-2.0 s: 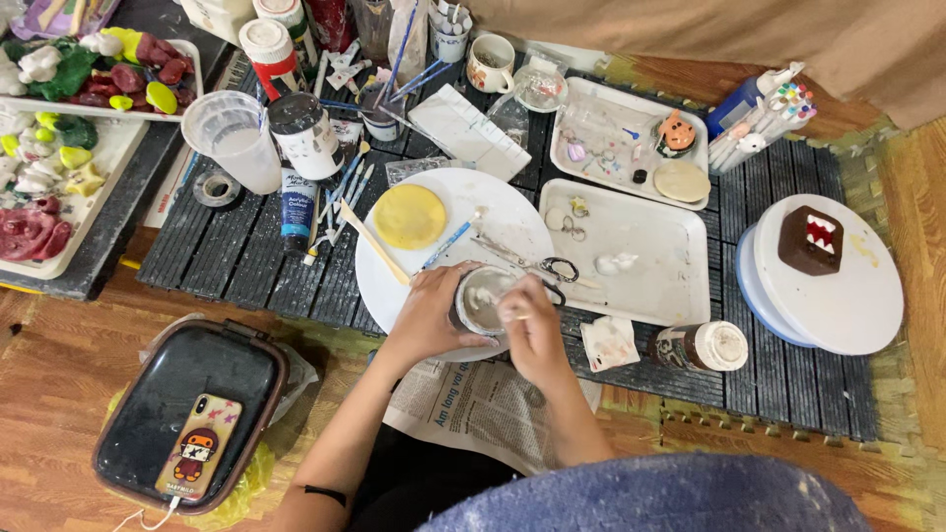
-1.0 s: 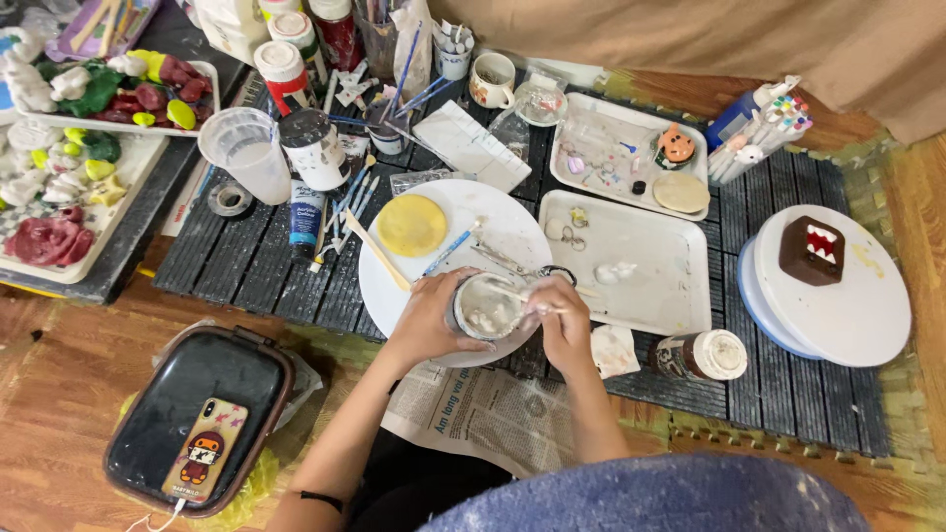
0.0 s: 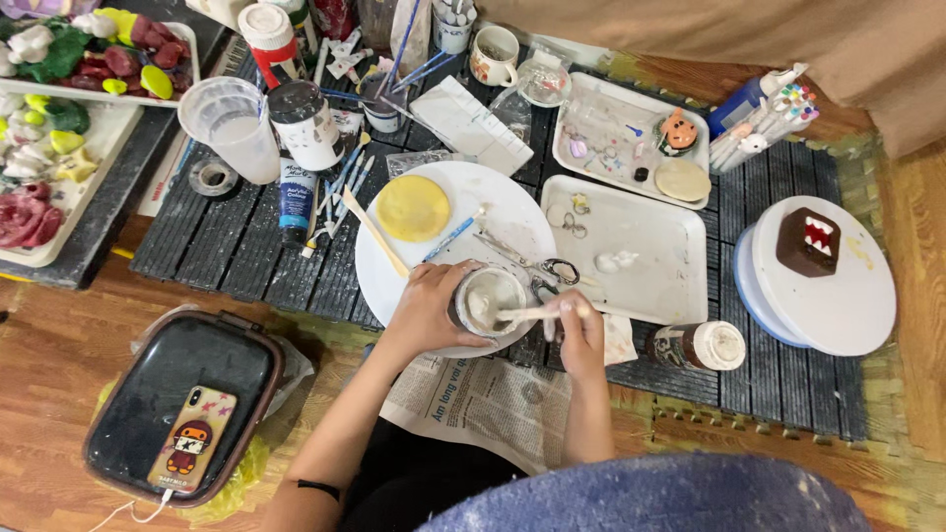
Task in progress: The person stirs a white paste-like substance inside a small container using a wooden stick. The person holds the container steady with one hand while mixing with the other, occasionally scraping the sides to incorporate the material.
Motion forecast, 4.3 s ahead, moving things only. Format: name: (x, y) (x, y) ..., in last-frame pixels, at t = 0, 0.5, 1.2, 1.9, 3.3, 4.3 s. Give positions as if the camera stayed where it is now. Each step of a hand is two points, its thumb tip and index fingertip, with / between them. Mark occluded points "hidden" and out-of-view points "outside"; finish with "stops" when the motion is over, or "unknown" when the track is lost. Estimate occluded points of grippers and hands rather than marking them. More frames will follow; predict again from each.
wooden stirring stick: (535, 313) (522, 316) (523, 323) (507, 340) (524, 309) (541, 307)
right hand: (566, 299)/(549, 311) (573, 316)/(548, 319) (552, 327)/(539, 324) (511, 355)/(510, 350) (578, 303)/(557, 310) (576, 316)/(564, 305)

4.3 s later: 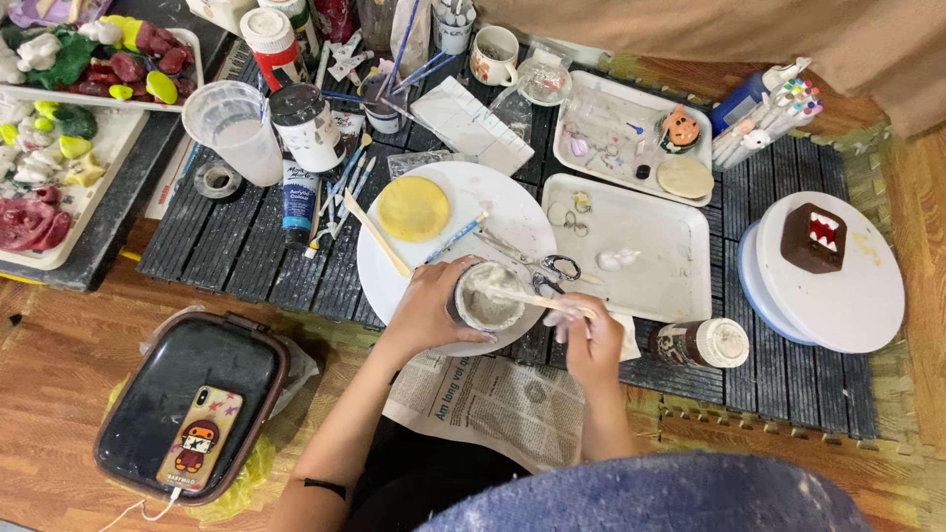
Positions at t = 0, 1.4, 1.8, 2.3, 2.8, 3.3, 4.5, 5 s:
wooden stirring stick: (540, 301) (528, 292) (527, 310) (541, 292) (528, 318) (521, 304) (539, 292) (537, 307)
right hand: (574, 309)/(562, 299) (558, 287)/(548, 288) (565, 331)/(553, 322) (570, 267)/(556, 287) (580, 316)/(559, 324) (560, 314)/(544, 317) (559, 264)/(543, 287) (577, 300)/(552, 304)

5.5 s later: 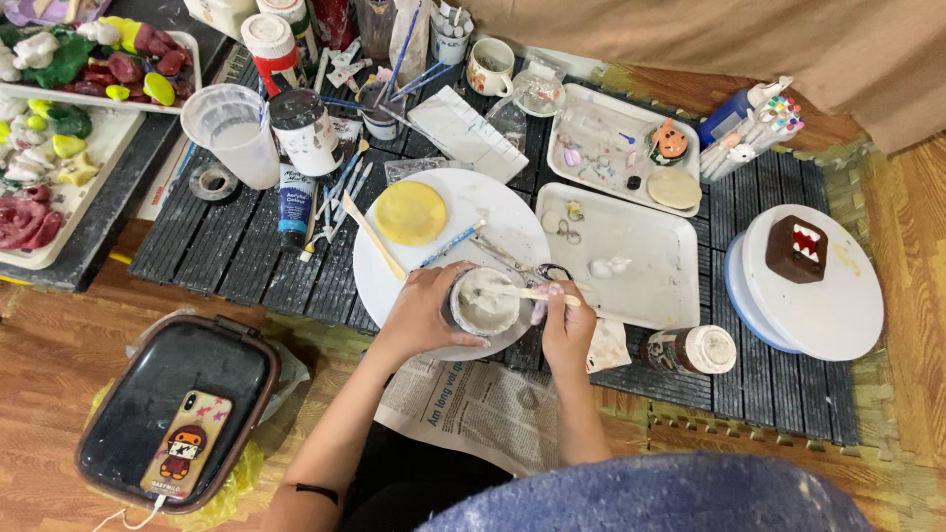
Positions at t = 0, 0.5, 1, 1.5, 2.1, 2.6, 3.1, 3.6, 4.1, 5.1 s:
wooden stirring stick: (529, 294) (531, 307) (526, 302) (526, 317) (516, 327) (502, 333) (540, 306) (549, 301) (554, 307) (562, 317)
left hand: (481, 348)/(471, 266) (481, 349)/(471, 267) (484, 347)/(472, 266) (485, 349)/(474, 266) (484, 349)/(477, 268) (487, 346)/(482, 266) (487, 348)/(480, 267) (479, 322)/(475, 270) (465, 323)/(462, 261) (511, 336)/(485, 255)
right hand: (556, 288)/(539, 294) (566, 314)/(546, 318) (549, 297)/(536, 305) (567, 313)/(542, 316) (536, 322)/(519, 332) (512, 330)/(509, 348) (577, 288)/(553, 300) (604, 291)/(574, 300) (613, 309)/(587, 309) (599, 322)/(583, 324)

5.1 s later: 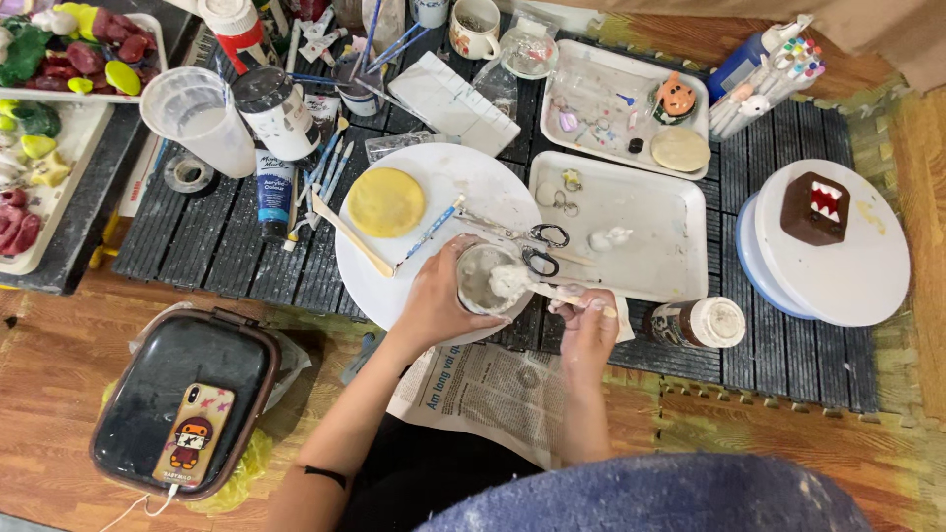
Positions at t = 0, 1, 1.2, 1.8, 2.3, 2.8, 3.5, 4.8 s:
wooden stirring stick: (559, 296) (525, 303) (522, 301) (554, 276) (570, 284) (562, 327) (525, 289) (539, 293)
left hand: (502, 321)/(471, 237) (499, 320)/(475, 243) (498, 321)/(475, 242) (493, 327)/(473, 244) stops
right hand: (598, 300)/(581, 302) (537, 312)/(527, 310) (549, 299)/(538, 315) (600, 282)/(584, 281) (623, 303)/(605, 298) (601, 361)/(589, 349) (547, 295)/(536, 295) (584, 310)/(567, 302)

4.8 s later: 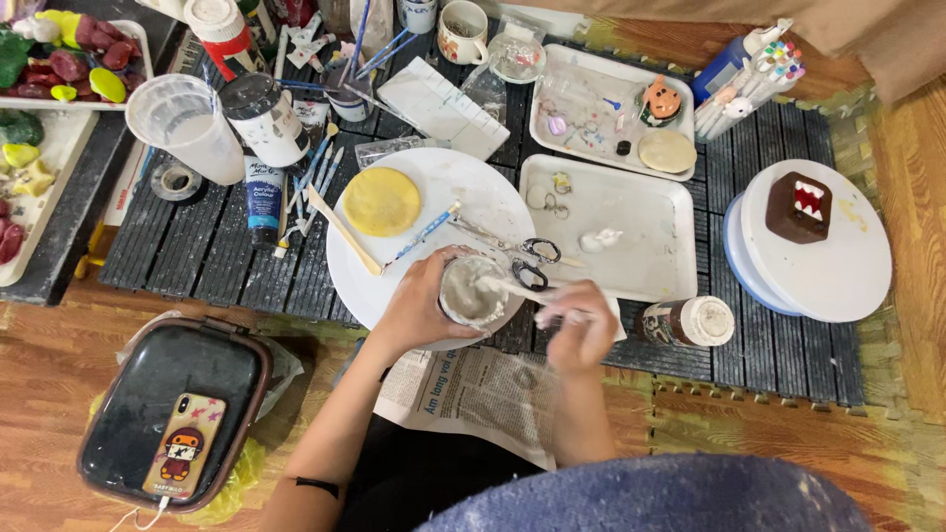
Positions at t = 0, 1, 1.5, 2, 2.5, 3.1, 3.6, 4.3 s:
wooden stirring stick: (529, 296) (494, 302) (508, 308) (531, 296) (556, 312) (581, 302) (550, 310) (560, 291)
right hand: (574, 311)/(558, 304) (515, 290)/(508, 306) (564, 299)/(545, 309) (566, 296)/(559, 296) (601, 314)/(588, 315) (627, 316)/(620, 313) (624, 310)/(601, 328) (617, 299)/(596, 305)

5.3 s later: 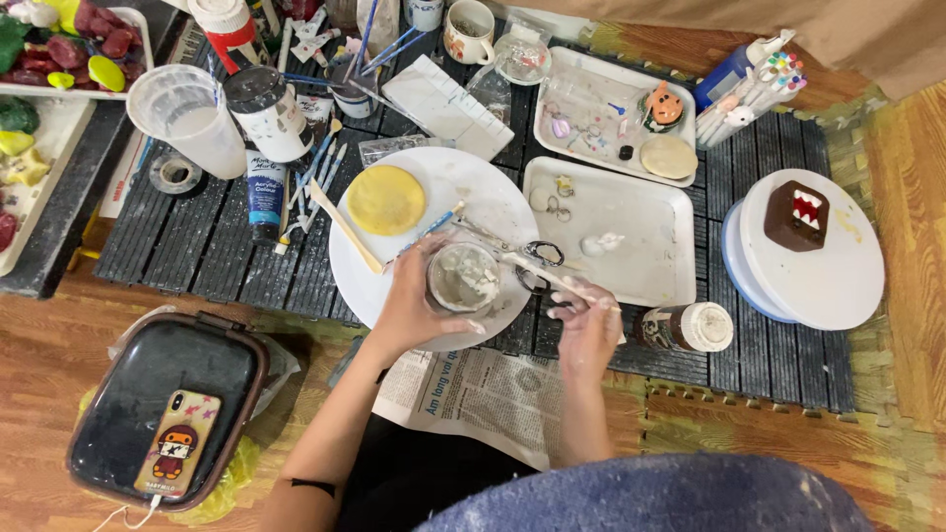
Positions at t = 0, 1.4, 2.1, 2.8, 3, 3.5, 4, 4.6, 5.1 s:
wooden stirring stick: (559, 282) (507, 290) (489, 286) (499, 298) (477, 277) (478, 275) (480, 278) (515, 280) (481, 286)
right hand: (605, 301)/(585, 294) (554, 321)/(531, 318) (511, 275)/(503, 291) (550, 305)/(527, 309) (504, 268)/(497, 279) (511, 263)/(499, 271) (496, 271)/(490, 279) (549, 270)/(530, 280) (503, 271)/(492, 283)

